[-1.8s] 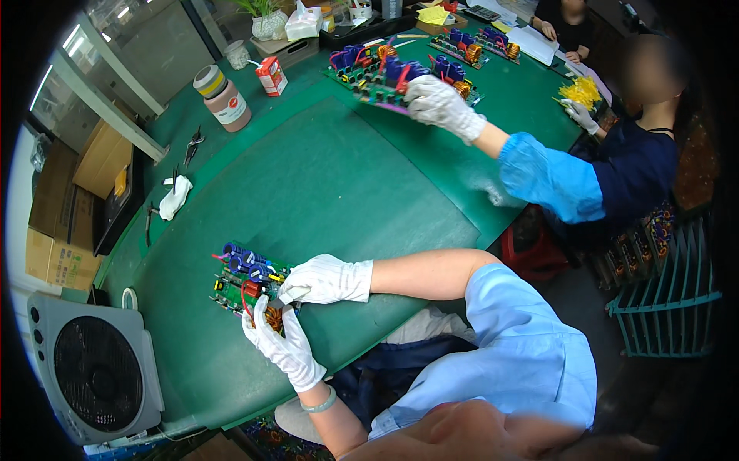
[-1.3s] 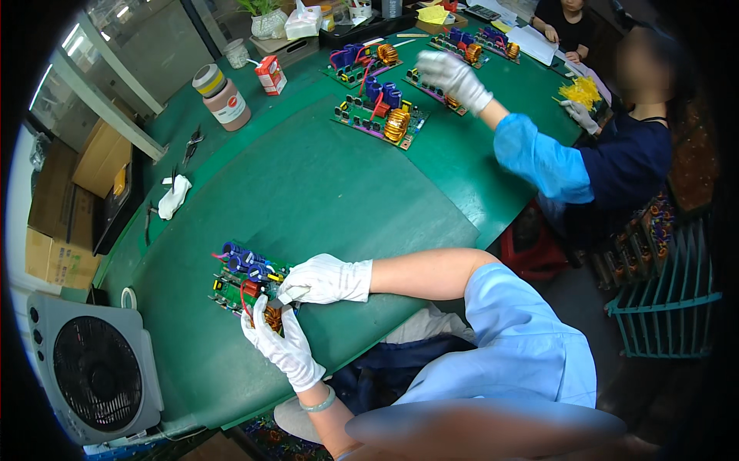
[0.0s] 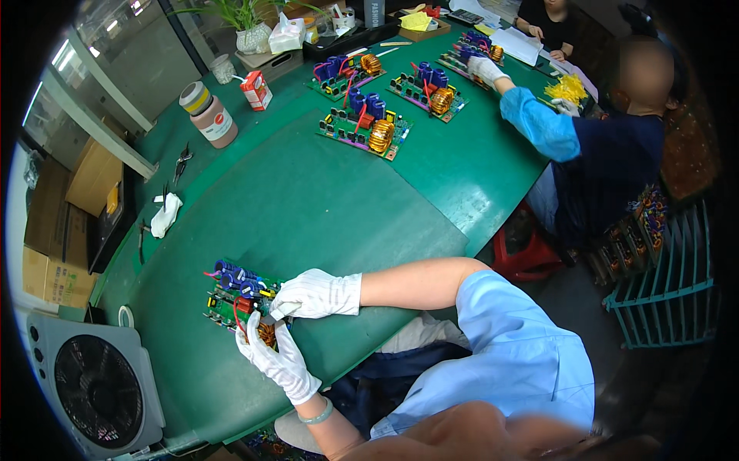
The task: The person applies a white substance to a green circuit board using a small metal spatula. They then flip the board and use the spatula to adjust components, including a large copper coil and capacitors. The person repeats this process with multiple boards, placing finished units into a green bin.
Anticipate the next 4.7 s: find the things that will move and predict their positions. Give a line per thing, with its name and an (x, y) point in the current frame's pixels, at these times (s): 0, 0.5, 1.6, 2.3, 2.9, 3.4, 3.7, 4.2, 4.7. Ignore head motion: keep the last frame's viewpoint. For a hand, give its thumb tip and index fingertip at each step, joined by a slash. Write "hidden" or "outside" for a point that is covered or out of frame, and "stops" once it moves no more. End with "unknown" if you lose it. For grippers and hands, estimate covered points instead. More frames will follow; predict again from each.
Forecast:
small metal spatula: (274, 316) (274, 317) (274, 317) (271, 312) (271, 314) (272, 314) (271, 315) (274, 312) (285, 285)
right hand: (285, 315)/(280, 310) (285, 314)/(280, 310) (286, 315)/(280, 309) (284, 311)/(273, 305) (286, 312)/(275, 307) (285, 313)/(276, 308) (286, 313)/(274, 309) (289, 308)/(278, 305) (293, 288)/(282, 285)

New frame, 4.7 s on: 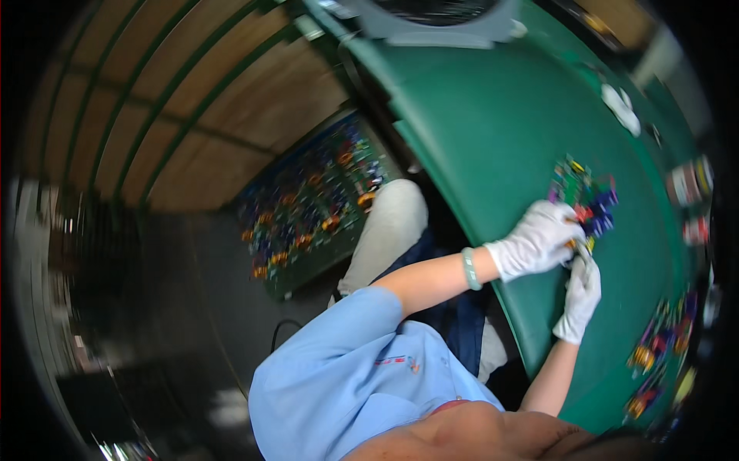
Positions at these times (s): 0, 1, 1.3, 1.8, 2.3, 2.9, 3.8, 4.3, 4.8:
small metal spatula: (581, 252) (590, 251) (590, 253) (582, 250) (552, 259) (549, 256) (550, 259) (545, 257) (540, 259)
green circuit board with copper coil: (580, 207) (589, 203) (587, 204) (574, 207) (562, 205) stops
left hand: (568, 250)/(578, 239) (572, 255)/(584, 237) (571, 255)/(582, 238) (566, 249)/(581, 236) (550, 240)/(574, 232) (560, 243)/(574, 228) (553, 247)/(574, 226) (553, 245)/(576, 228) (547, 241)/(571, 222)
right hand: (578, 261)/(579, 247) (587, 259)/(589, 245) (586, 260)/(589, 247) (574, 262)/(582, 252) (552, 261)/(557, 249) (550, 261)/(556, 245) (550, 263)/(559, 251) (544, 263)/(554, 258) (541, 264)/(548, 262)

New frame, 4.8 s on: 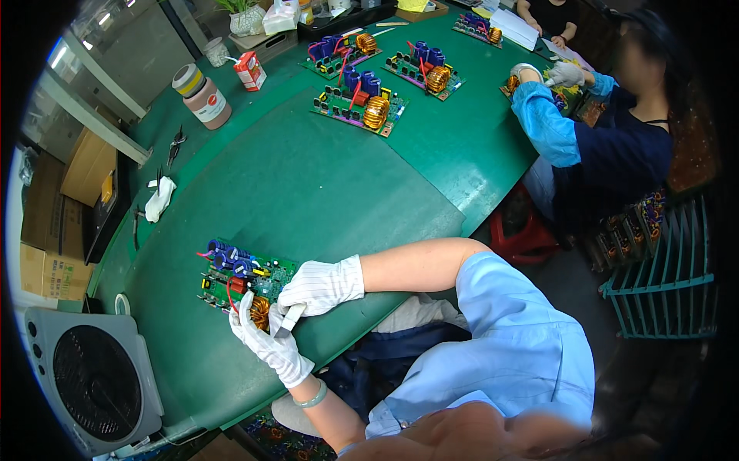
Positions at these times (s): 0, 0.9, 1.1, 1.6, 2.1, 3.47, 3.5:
small metal spatula: (291, 319) (293, 321) (293, 321) (288, 324) (287, 321) (303, 210) (306, 207)
green circuit board with copper coil: (246, 285) (247, 284) (247, 284) (247, 284) (249, 284) (253, 213) (253, 213)
right hand: (295, 317)/(292, 308) (298, 321)/(292, 316) (297, 321)/(291, 318) (295, 321)/(279, 322) (296, 318)/(279, 315) (296, 208)/(290, 191) (297, 205)/(292, 189)

